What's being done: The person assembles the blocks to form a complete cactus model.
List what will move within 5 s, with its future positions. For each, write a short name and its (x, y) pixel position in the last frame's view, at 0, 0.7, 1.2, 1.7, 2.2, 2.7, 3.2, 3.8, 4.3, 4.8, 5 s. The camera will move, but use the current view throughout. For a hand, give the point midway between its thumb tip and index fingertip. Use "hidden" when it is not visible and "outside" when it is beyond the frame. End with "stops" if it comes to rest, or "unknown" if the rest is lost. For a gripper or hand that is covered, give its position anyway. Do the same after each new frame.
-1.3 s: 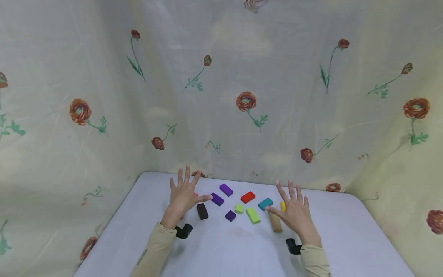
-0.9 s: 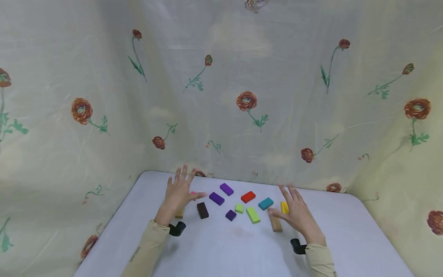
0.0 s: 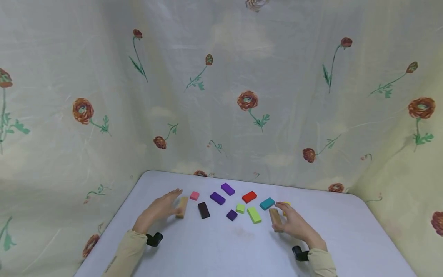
long plain wooden block: (182, 207) (182, 207) (182, 207) (182, 210) (182, 216) (184, 222) (186, 226) (189, 227) (200, 234) (218, 239) (225, 245)
left hand: (189, 196) (189, 205) (189, 205) (189, 209) (188, 217) (187, 223) (191, 227) (194, 227) (205, 233) (221, 239) (229, 244)

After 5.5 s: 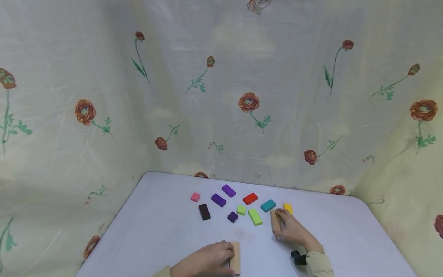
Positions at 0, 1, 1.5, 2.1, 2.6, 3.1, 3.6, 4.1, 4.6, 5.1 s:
long plain wooden block: (235, 258) (241, 266) stops
long plain wooden block: (276, 222) (275, 221) (275, 221) (275, 221) (275, 221) (274, 221) (271, 216) (258, 218) (247, 224) (242, 229)
left hand: (239, 258) (241, 271) (240, 271) (242, 263) (240, 266) stops

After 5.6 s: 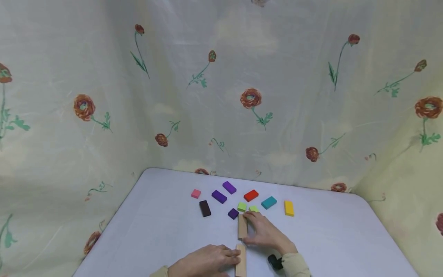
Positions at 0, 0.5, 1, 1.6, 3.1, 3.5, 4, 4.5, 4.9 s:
right hand: (244, 221) (244, 221) (244, 222) (243, 222) (249, 210) (253, 202) (250, 199) (247, 199) (246, 201)

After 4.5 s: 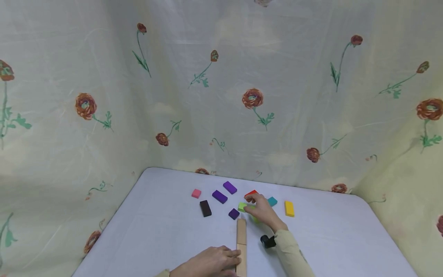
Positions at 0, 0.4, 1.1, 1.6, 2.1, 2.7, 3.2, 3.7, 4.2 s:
right hand: (247, 199) (247, 201) (247, 204) (246, 207) (246, 209) (246, 210) (246, 210) (251, 203) (259, 202)

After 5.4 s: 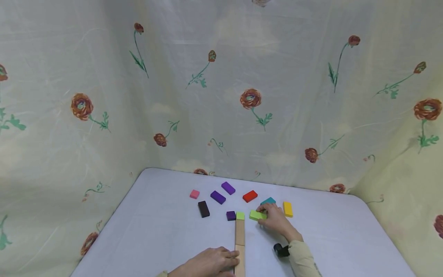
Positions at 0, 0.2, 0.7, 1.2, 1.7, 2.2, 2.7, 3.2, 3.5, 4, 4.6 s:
lime green rectangular block: (258, 215) (258, 216) (258, 220) (256, 225) (254, 227) stops
right hand: (259, 211) (260, 212) (259, 216) (257, 220) (254, 222) (253, 222) (262, 210) (282, 197) (287, 199) (289, 203) (285, 207)

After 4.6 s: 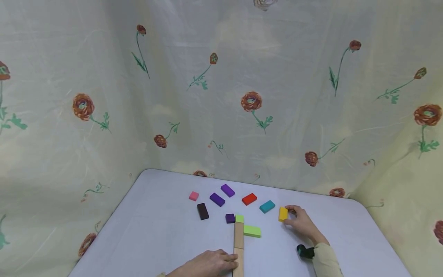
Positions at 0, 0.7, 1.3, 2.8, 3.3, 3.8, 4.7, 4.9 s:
yellow rectangular block: (283, 214) (268, 217) (261, 218) (260, 221) stops
right hand: (285, 210) (270, 212) (263, 213) (263, 213) (272, 199) (271, 200) stops

